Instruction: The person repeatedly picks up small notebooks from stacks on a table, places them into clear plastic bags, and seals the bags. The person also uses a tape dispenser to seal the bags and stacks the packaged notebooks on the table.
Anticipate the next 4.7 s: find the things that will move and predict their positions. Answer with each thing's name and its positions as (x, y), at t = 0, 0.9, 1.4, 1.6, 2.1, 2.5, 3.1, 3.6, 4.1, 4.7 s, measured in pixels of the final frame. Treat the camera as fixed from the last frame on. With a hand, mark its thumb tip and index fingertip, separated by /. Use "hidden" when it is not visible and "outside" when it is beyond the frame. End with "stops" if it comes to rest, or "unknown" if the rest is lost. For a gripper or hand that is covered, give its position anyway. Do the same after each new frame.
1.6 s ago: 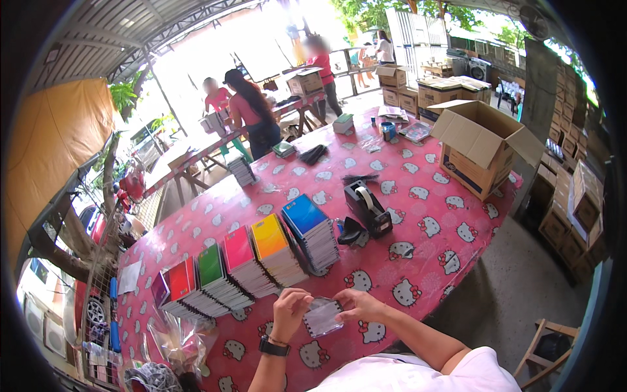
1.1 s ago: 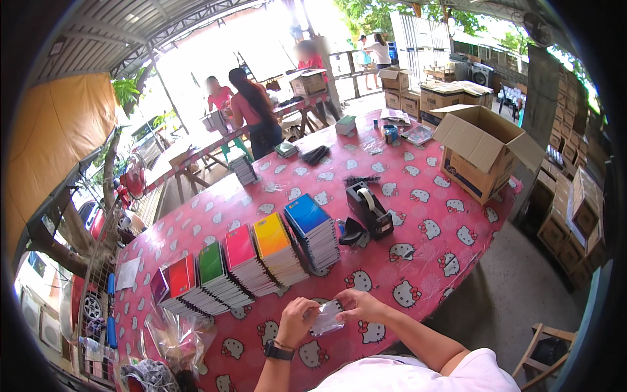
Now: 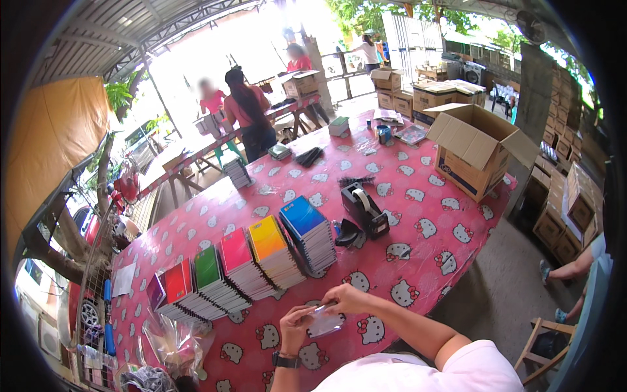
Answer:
plastic-wrapped notebook pack: (324, 320) (325, 324) (327, 322) (327, 321) (325, 321) (328, 320) (333, 320) (337, 306) (407, 206) (387, 205)
left hand: (314, 316)/(311, 304) (325, 333)/(317, 315) (315, 321)/(299, 306) (314, 315)/(288, 296) (347, 341)/(329, 317) (352, 340)/(333, 315) (348, 345)/(327, 314) (343, 307)/(331, 294) (370, 301)/(368, 293) (333, 345)/(326, 341)
right hand: (324, 312)/(320, 305) (330, 337)/(317, 318) (322, 320)/(325, 313) (321, 314)/(323, 309) (376, 208)/(380, 210) (391, 230)/(392, 232) (321, 311)/(332, 302) (365, 323)/(367, 298) (414, 207)/(417, 200) (400, 215)/(402, 207)

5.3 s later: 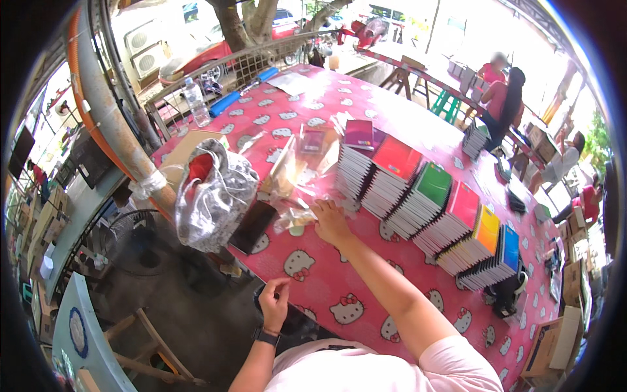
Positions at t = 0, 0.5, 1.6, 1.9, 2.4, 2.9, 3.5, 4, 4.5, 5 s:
bundle of clear plastic bags: (306, 181) (304, 183) (233, 125) (258, 145) (276, 152) stops
single clear plastic wrapper: hidden (344, 194) (460, 316) (425, 302) (409, 292) (396, 279) (379, 263) (406, 259) stops
purple spiral notebook: (360, 133) (360, 133) (360, 133) (360, 133) (360, 133) (360, 133) (358, 132) (384, 143) (386, 287) (405, 291)
left hand: (290, 284)/(290, 280) (281, 247)/(299, 249) (239, 132)/(238, 136) (240, 155)/(240, 165) (372, 324)/(387, 304) (360, 309)/(371, 300) (346, 304)/(354, 293) (377, 272)/(384, 263) (381, 289)/(381, 283) (398, 291)/(400, 282)
right hand: (319, 219)/(316, 215) (335, 211)/(330, 206) (458, 336)/(457, 331) (405, 311)/(415, 297) (412, 315)/(432, 306) (375, 192)/(379, 173) (355, 158)/(363, 137) (400, 149)/(402, 146) (407, 280)/(413, 272) (427, 288)/(432, 283)

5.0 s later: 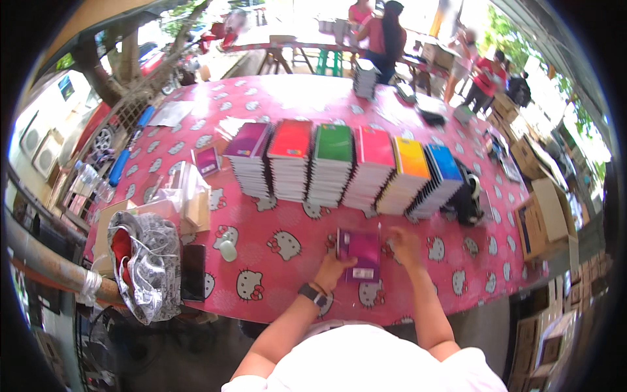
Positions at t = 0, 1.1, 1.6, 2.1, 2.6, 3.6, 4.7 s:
purple spiral notebook: (360, 255) (345, 279) hidden hidden hidden hidden hidden
red spiral notebook: (290, 139) (365, 244) (353, 263) (352, 264) (356, 268) (367, 281) (372, 283)
green spiral notebook: (334, 143) (334, 143) (334, 143) (332, 136) (368, 212) (351, 263) (352, 288)
pink spiral notebook: (376, 147) (376, 147) (376, 147) (376, 147) (376, 147) (369, 145) (354, 257)
left hand: (354, 258)/(352, 247) (343, 256)/(344, 251) (348, 265)/(343, 261) (347, 266)/(343, 259) (344, 257)/(345, 255) stops
right hand: (381, 239)/(384, 232) (371, 222)/(365, 215) (336, 165)/(330, 144) (314, 160)/(306, 153) (387, 221)/(394, 222) (363, 158)/(360, 147) (568, 307)/(582, 308)

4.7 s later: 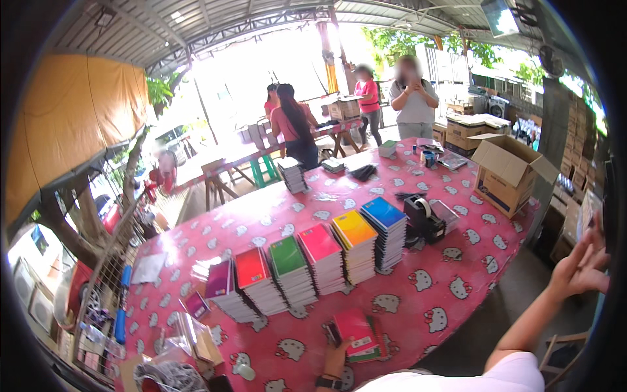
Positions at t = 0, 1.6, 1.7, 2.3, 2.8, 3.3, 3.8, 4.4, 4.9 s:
pink spiral notebook: (355, 330) (357, 335) (356, 334) (353, 331) (356, 330) (362, 343) (375, 332) (372, 331) (347, 322)
yellow spiral notebook: (354, 228) (354, 228) (354, 228) (354, 228) (370, 248) (352, 321) (356, 337) (352, 338) (347, 341)
blue spiral notebook: (383, 213) (383, 213) (383, 213) (383, 213) (383, 213) (383, 213) (383, 211) (378, 212) (374, 338)
left hand: (351, 338)/(343, 332) (351, 343)/(346, 338) (351, 342)/(346, 337) (348, 339)/(344, 334) (349, 337)/(346, 332) (335, 332)/(342, 327) (352, 338)/(349, 332) stops
right hand: (561, 224)/(573, 209) (459, 275)/(455, 264) (452, 281)/(449, 269) (379, 251)/(374, 242) (386, 222)/(377, 217) (372, 314)/(371, 311) (390, 217)/(406, 208) (395, 217)/(399, 211) (374, 338)/(377, 317)

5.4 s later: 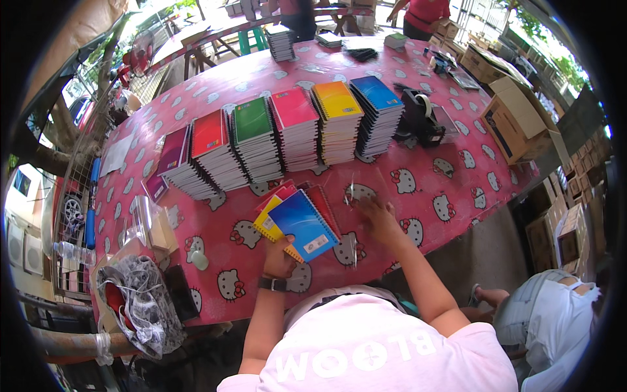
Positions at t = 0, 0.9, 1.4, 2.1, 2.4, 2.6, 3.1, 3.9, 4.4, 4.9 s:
single clear plastic wrapper: (351, 220) (349, 217) hidden hidden hidden hidden hidden (404, 202) (400, 189) (380, 194)
pink spiral notebook: (284, 191) (276, 200) (325, 167) hidden hidden hidden hidden hidden hidden hidden
yellow spiral notebook: (271, 220) (272, 229) (322, 194) hidden hidden hidden hidden hidden hidden hidden
blue spiral notebook: (304, 225) (310, 236) (369, 204) (368, 229) (377, 226) (375, 225) (377, 223) (382, 200) (394, 196) (371, 205)
left hand: (292, 238)/(291, 227) (297, 244)/(285, 227) (346, 215)/(336, 196) (360, 243)/(335, 211) (364, 239)/(329, 205) (363, 240)/(334, 205) (368, 237)/(343, 214) (367, 201)/(359, 207) (379, 197)/(368, 202) (367, 212)/(341, 214)
right hand: (362, 227)/(361, 202) (343, 259)/(338, 230) (332, 257)/(331, 234) (362, 244)/(358, 199) (368, 240)/(363, 196) (368, 239)/(361, 197) (372, 237)/(362, 203) (410, 199)/(414, 189) (413, 196)/(419, 187) (389, 225)/(380, 217)

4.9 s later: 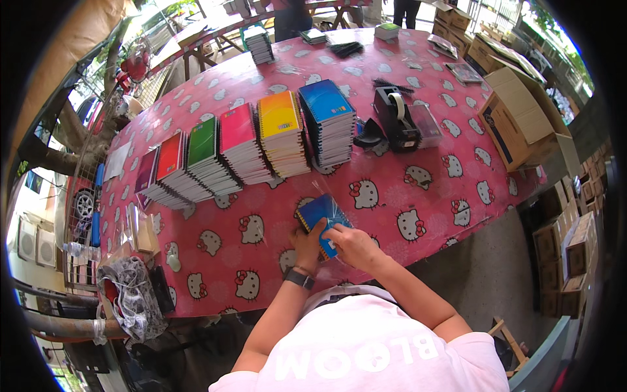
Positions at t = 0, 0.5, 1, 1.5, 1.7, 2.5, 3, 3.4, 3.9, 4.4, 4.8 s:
single clear plastic wrapper: (331, 211) (331, 227) (324, 231) (320, 231) (325, 230) (311, 219) stops
blue spiral notebook: (322, 221) (326, 232) (326, 234) (320, 235) (327, 235) (313, 224) (317, 230) stops
left hand: (327, 225)/(307, 223) (327, 236)/(304, 223) (314, 239)/(303, 223) (298, 238)/(296, 229) (304, 239)/(298, 228) (296, 225)/(290, 218) (303, 230)/(293, 220) (280, 248)/(251, 239) (311, 238)/(268, 207) (295, 249)/(289, 231) (305, 245)/(297, 228)
right hand: (340, 243)/(329, 235) (343, 230)/(344, 210) (336, 232)/(338, 212) (325, 243)/(327, 211) (337, 244)/(335, 209) (325, 232)/(312, 206) (328, 239)/(315, 214) unknown

